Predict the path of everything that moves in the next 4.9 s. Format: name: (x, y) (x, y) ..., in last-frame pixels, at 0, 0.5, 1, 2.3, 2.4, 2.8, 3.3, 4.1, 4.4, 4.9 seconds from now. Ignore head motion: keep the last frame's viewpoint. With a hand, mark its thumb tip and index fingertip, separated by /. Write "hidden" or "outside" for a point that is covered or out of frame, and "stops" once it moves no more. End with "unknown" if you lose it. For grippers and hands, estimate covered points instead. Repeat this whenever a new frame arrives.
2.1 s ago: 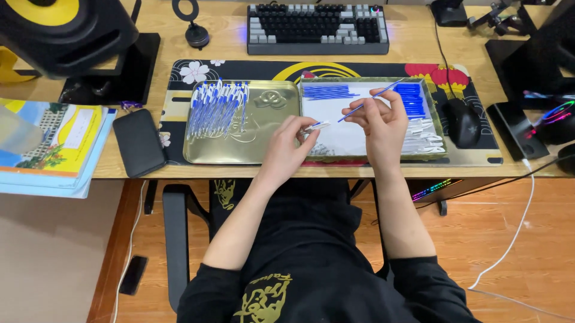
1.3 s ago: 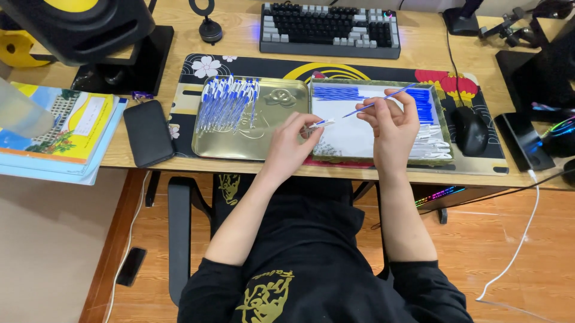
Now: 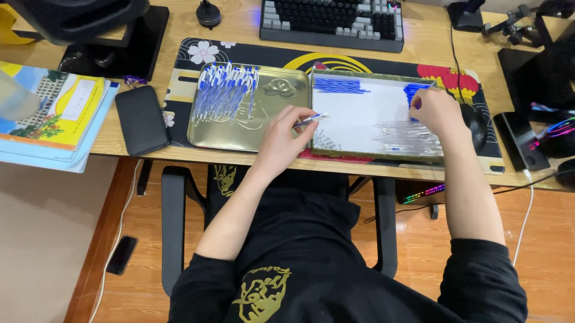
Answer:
clear pen barrel with white clip: (310, 119) (313, 120) (327, 126) (325, 133) (325, 133) (326, 132) (333, 132) (327, 123) (328, 125) (320, 122)
blue pen plunger: hidden (428, 112) (371, 113) (351, 123) (349, 124) (345, 128) (345, 131) (343, 122) (345, 124) (338, 119)
left hand: (316, 126)/(316, 116) (318, 125)/(318, 117) (331, 131)/(332, 121) (330, 137)/(333, 127) (329, 136)/(331, 127) (326, 136)/(331, 127) (331, 136)/(335, 124) (324, 129)/(320, 121) (328, 130)/(327, 121) (316, 130)/(315, 120)
right hand: (413, 110)/(414, 109) (428, 104)/(426, 115) (383, 108)/(383, 101) (357, 120)/(353, 117) (353, 121)/(348, 117) (348, 129)/(341, 117) (349, 138)/(343, 129) (343, 147)/(346, 120) (365, 141)/(363, 114) (468, 116)/(472, 112)

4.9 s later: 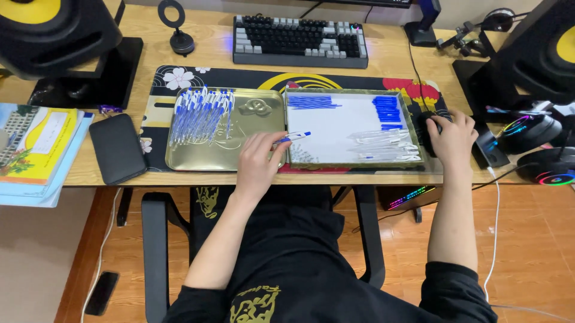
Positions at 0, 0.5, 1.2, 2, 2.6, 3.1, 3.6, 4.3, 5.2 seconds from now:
clear pen barrel with white clip: (291, 137) (305, 143) (309, 150) (197, 106) hidden hidden hidden hidden hidden
blue pen plunger: (307, 134) (322, 139) hidden hidden hidden hidden hidden hidden hidden
clear pen barrel with white clip: hidden hidden hidden hidden hidden (300, 140) (242, 125) (297, 153) (306, 150)
left hand: (288, 145)/(286, 136) (304, 149)/(300, 134) (312, 153)/(310, 144) (213, 106)/(205, 97) (278, 127)/(279, 126) (303, 135)/(307, 128) (236, 141)/(235, 127) (299, 162)/(298, 158) (301, 156)/(302, 146)
right hand: (429, 122)/(432, 118) (360, 134)/(354, 113) (324, 148)/(332, 102) (379, 124)/(375, 122) (375, 132)/(373, 129) (308, 146)/(301, 139) (295, 150)/(293, 146) (307, 159)/(307, 157) (331, 142)/(328, 142)

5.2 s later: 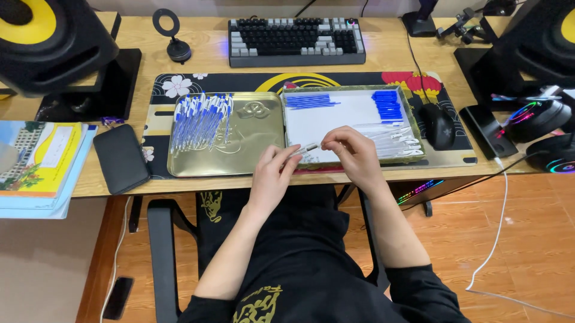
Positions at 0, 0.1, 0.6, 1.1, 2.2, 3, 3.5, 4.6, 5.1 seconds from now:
clear pen barrel with white clip: (304, 150) (302, 150) (298, 150) (298, 150) (275, 144) (292, 152) (291, 152) (282, 152) (284, 153)
thin blue ink refill: hidden hidden hidden hidden hidden (347, 126) (334, 129) hidden hidden
left hand: (298, 157)/(299, 146) (298, 157)/(298, 147) (296, 157)/(295, 147) (295, 158)/(297, 143) (272, 152)/(273, 142) (296, 156)/(294, 148) (297, 157)/(296, 149) (287, 157)/(285, 150) (289, 156)/(288, 149)
right hand: (328, 141)/(325, 141) (323, 144)/(321, 143) (324, 138)/(320, 140) (315, 144)/(312, 143) (310, 103)/(309, 101) (338, 130)/(328, 126) (324, 134)/(318, 131) (380, 121)/(383, 119) (377, 111)/(380, 107)

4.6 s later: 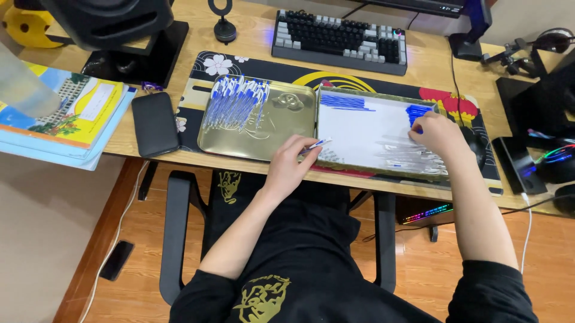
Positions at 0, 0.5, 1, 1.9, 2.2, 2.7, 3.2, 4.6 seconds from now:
clear pen barrel with white clip: (314, 145) (316, 146) (328, 146) (328, 148) (327, 148) (326, 148) (328, 146) (300, 133)
blue pen plunger: hidden (421, 120) (373, 129) (355, 137) (353, 137) (353, 138) (349, 139) (316, 124)
left hand: (319, 151)/(319, 143) (321, 151)/(321, 143) (332, 150)/(331, 142) (332, 152)/(331, 144) (330, 151)/(330, 144) (330, 151)/(329, 144) (331, 150)/(333, 143) (298, 138)/(301, 128)
right hand: (412, 134)/(414, 133) (412, 123)/(415, 120) (390, 122)/(388, 117) (363, 129)/(368, 129) (360, 132)/(363, 128) (360, 131)/(363, 131) (355, 133)/(358, 132) (480, 136)/(483, 130)

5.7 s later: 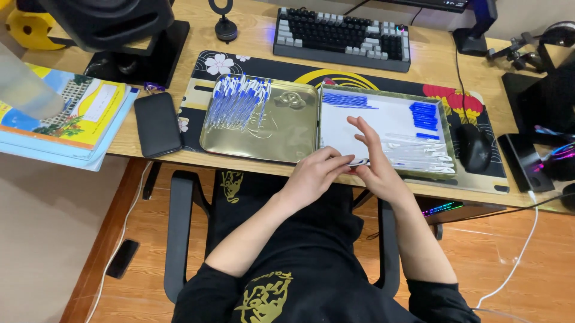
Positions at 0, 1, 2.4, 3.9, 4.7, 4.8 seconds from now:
clear pen barrel with white clip: (354, 162) (233, 96) hidden hidden hidden hidden
clear pen barrel with white clip: hidden hidden (299, 122) (290, 137) (312, 164) (313, 163)
left hand: (347, 167)/(351, 161) (247, 95)/(245, 88) (291, 143)/(295, 131) (285, 147)/(280, 137) (315, 169)/(310, 162) (316, 168)/(310, 161)
right hand: (357, 172)/(357, 118) (432, 139)/(422, 130) (328, 131)/(326, 129) (326, 138)/(330, 135) (324, 164)/(327, 158) (325, 163)/(327, 158)

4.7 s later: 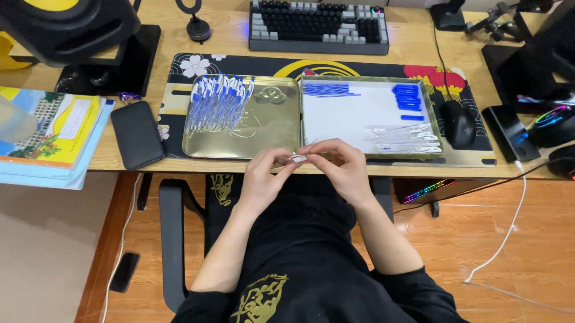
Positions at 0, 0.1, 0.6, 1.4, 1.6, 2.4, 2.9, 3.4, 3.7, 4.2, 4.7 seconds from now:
clear pen barrel with white clip: (295, 159) (295, 158) (294, 157) (288, 152) (284, 148) (272, 146) (268, 143) (275, 166) (269, 164) (289, 161) (299, 168)
thin blue ink refill: hidden hidden hidden hidden hidden hidden (352, 101) (297, 170) (295, 165) (358, 132) (345, 146)
left hand: (299, 164)/(293, 157) (300, 163)/(293, 156) (296, 161)/(289, 155) (291, 157)/(283, 151) (286, 152)/(284, 148) (279, 150)/(268, 148) (275, 145)/(264, 132) (295, 165)/(295, 161) (292, 164)/(295, 164) (290, 166)/(292, 137) (302, 172)/(312, 157)
right hand: (306, 157)/(308, 151) (307, 157)/(308, 151) (303, 158)/(305, 154) (351, 87)/(348, 87) (347, 99)/(347, 100) (361, 97)/(360, 93) (358, 111)/(362, 106) (315, 172)/(315, 169) (312, 164)/(310, 158) (371, 129)/(367, 123) (357, 142)/(354, 135)

